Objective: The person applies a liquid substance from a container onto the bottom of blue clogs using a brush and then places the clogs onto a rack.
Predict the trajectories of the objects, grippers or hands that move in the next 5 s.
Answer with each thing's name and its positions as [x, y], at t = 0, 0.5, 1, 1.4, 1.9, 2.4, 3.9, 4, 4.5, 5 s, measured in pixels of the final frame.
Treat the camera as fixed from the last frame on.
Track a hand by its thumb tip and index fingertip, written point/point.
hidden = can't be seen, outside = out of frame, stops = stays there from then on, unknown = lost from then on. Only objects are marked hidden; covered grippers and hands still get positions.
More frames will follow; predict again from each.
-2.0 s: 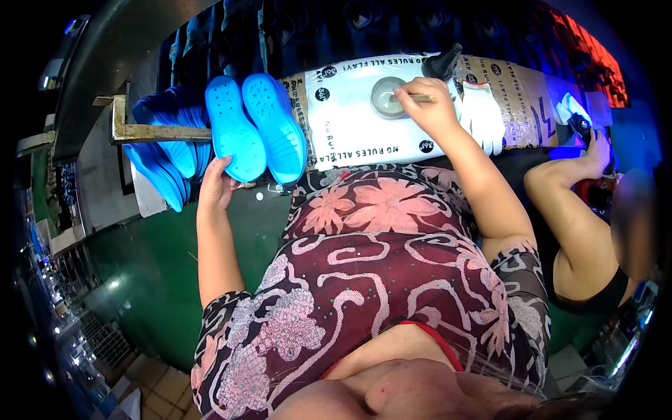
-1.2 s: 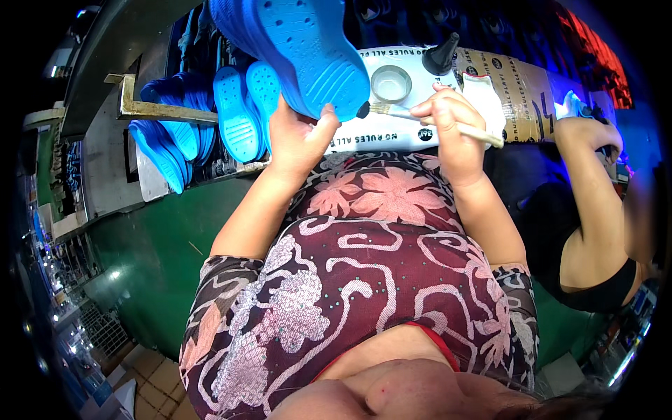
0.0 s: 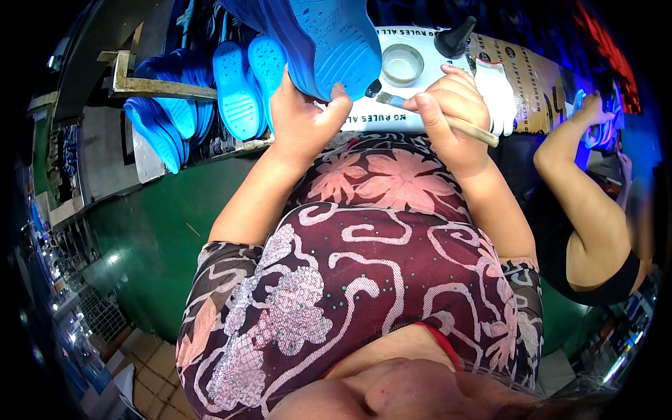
wooden-handled brush: [437, 115] [442, 113] [456, 123] [496, 120] [512, 123] [490, 131] [455, 105] [451, 106] [467, 101] [419, 113]
blue clog sole: [320, 37] [325, 40] [333, 40] [334, 63] [346, 46] hidden hidden hidden hidden hidden
blue clog sole: [269, 73] [269, 73] [269, 73] [269, 73] [269, 73] hidden [286, 76] [286, 75] [275, 49] [291, 28]
left hand: [338, 85]/[321, 56] [343, 89]/[322, 54] [342, 82]/[321, 47] [329, 98]/[331, 90] [327, 84]/[340, 78] unknown
right hand: [411, 99]/[418, 108] [413, 95]/[420, 106] [432, 95]/[435, 107] [507, 99]/[482, 101] [496, 96]/[476, 99] [494, 112]/[474, 119] [454, 84]/[439, 97] [450, 84]/[435, 98] [462, 74]/[442, 91] [400, 97]/[408, 105]

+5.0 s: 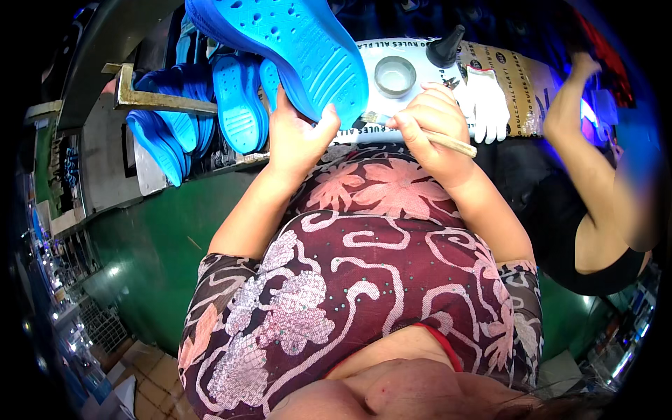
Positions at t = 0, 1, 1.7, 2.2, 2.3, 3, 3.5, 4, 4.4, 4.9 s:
wooden-handled brush: [420, 131] [418, 129] [455, 128] [473, 141] [476, 143] [451, 129] [462, 127] [428, 115] [404, 120] [416, 115]
blue clog sole: [294, 47] [271, 52] [273, 31] [567, 63] hidden hidden hidden hidden hidden hidden
blue clog sole: [238, 103] [238, 103] [238, 103] [229, 101] [227, 101] [217, 100] [216, 94] [251, 47] [278, 45] [291, 53]
left hand: [333, 104]/[308, 72] [337, 110]/[314, 76] [331, 88]/[296, 52] [531, 86]/[533, 32] unknown
right hand: [402, 116]/[410, 123] [393, 112]/[397, 120] [438, 105]/[434, 120] [483, 125]/[472, 135] [477, 126]/[466, 138] [448, 110]/[433, 120] [462, 106]/[446, 120] [413, 90]/[402, 106] [385, 102]/[388, 116] [386, 97]/[393, 109]

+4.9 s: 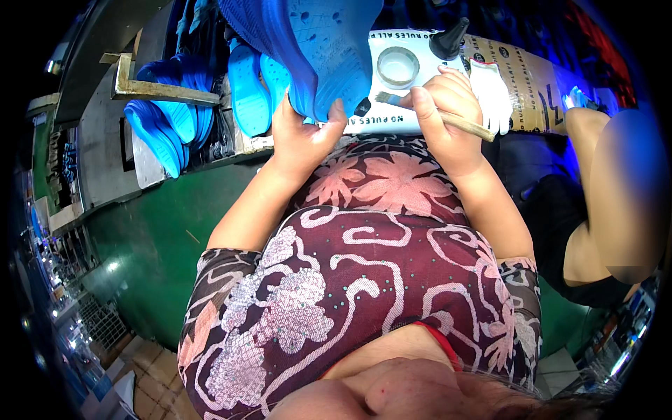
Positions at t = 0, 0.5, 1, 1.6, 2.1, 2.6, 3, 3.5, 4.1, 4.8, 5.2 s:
wooden-handled brush: [435, 113] [428, 117] [424, 115] [483, 133] [497, 148] [473, 134] [465, 113] [398, 63] [410, 59] [387, 94] [381, 94]
blue clog sole: [315, 47] [292, 46] [282, 46] [317, 3] hidden hidden hidden hidden hidden hidden hidden
blue clog sole: [275, 82] [275, 82] [275, 82] [275, 82] [275, 82] [275, 82] [271, 95] [266, 114] [228, 74] [220, 36] [211, 44]
left hand: [338, 103]/[325, 78] [338, 95]/[321, 70] [336, 92]/[316, 66] [323, 115]/[325, 56] unknown
right hand: [407, 94]/[413, 107] [405, 100]/[408, 112] [403, 96]/[403, 111] [476, 109]/[460, 122] [501, 129]/[483, 135] [473, 116]/[459, 126] [461, 98]/[444, 105] [382, 58]/[389, 61] [398, 46]/[402, 58] [372, 70]/[373, 87] [358, 74]/[368, 93]

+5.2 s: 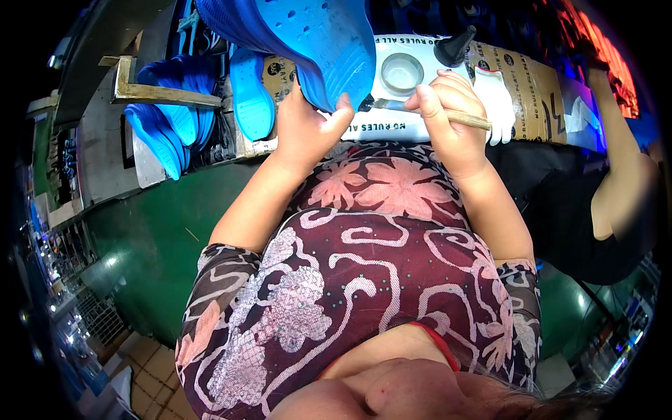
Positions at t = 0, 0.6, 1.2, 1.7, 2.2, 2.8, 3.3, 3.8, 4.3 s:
wooden-handled brush: [430, 111] [422, 118] [424, 122] [425, 128] [480, 131] [493, 135] [459, 107] [444, 97] [385, 105]
blue clog sole: [310, 42] [282, 45] [256, 86] [265, 71] [374, 32] hidden hidden hidden hidden
blue clog sole: [252, 94] [252, 94] hidden hidden hidden hidden [236, 98] [234, 68] [281, 44]
left hand: [346, 98]/[326, 68] [345, 104]/[336, 81] [349, 104]/[344, 84] [348, 99]/[344, 78] [353, 141]/[366, 59] unknown
right hand: [412, 90]/[416, 107] [400, 102]/[410, 112] [396, 107]/[409, 117] [397, 109]/[411, 116] [469, 110]/[465, 122] [492, 115]/[477, 125] [464, 85]/[447, 99] [454, 75]/[435, 89] [363, 85]/[371, 103]

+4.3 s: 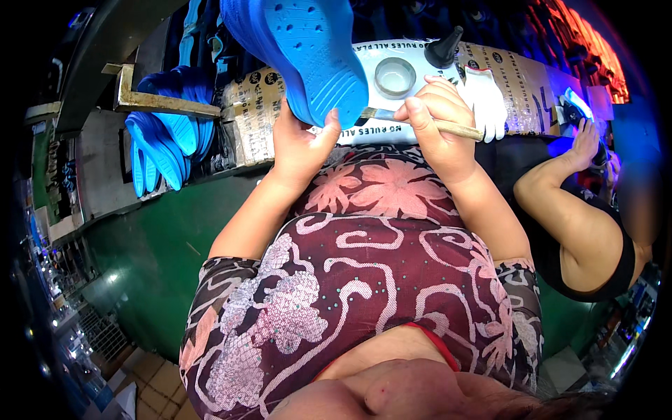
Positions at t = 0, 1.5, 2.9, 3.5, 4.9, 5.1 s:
wooden-handled brush: [422, 122] [428, 141] [429, 122] [483, 125] [301, 84] [230, 111]
blue clog sole: [310, 55] [373, 79] [332, 79] [249, 22] hidden hidden
left hand: [336, 112]/[313, 84] [354, 127]/[321, 89] [342, 124]/[321, 98] [336, 90]/[326, 59] [163, 183]/[155, 183] [155, 183]/[148, 186]
right hand: [403, 102]/[408, 118] [394, 123]/[405, 132] [409, 104]/[414, 116] [475, 100]/[464, 114] [298, 69]/[288, 78] [221, 120]/[224, 118]

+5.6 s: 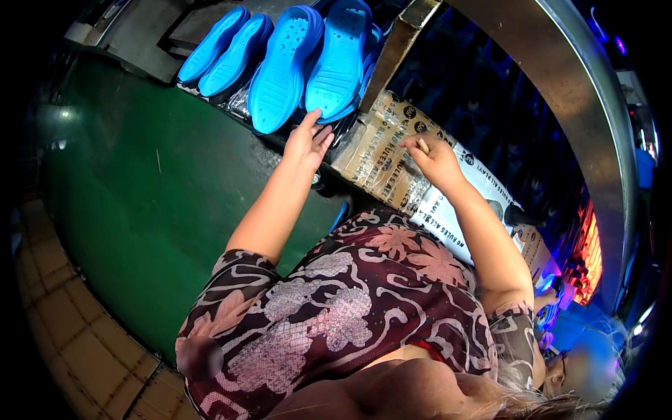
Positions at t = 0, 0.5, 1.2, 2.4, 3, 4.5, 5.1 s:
wooden-handled brush: [420, 145] [431, 133] [363, 127] hidden [449, 229] [517, 244] [504, 246]
stack of blue clog soles: [284, 69] [284, 69] [284, 69] [281, 161] [353, 177] [400, 128] [400, 128]
stack of blue clog soles: [342, 65] [337, 68] [329, 91] [335, 132] [413, 173] hidden [441, 178]
blue clog sole: [339, 61] [338, 62] [332, 82] [365, 137] [436, 192] [507, 208] [514, 207]
left hand: [316, 109]/[315, 115] [303, 116]/[307, 120] [272, 147]/[268, 146] [269, 167]/[269, 157] [358, 178]/[340, 155] [441, 210]/[438, 182] [451, 219]/[452, 188]
right hand: [409, 146]/[405, 146] [423, 132]/[417, 128] [340, 132]/[346, 130] [351, 164]/[348, 129] [418, 192]/[413, 183] [525, 220]/[515, 209] [518, 251]/[507, 243]

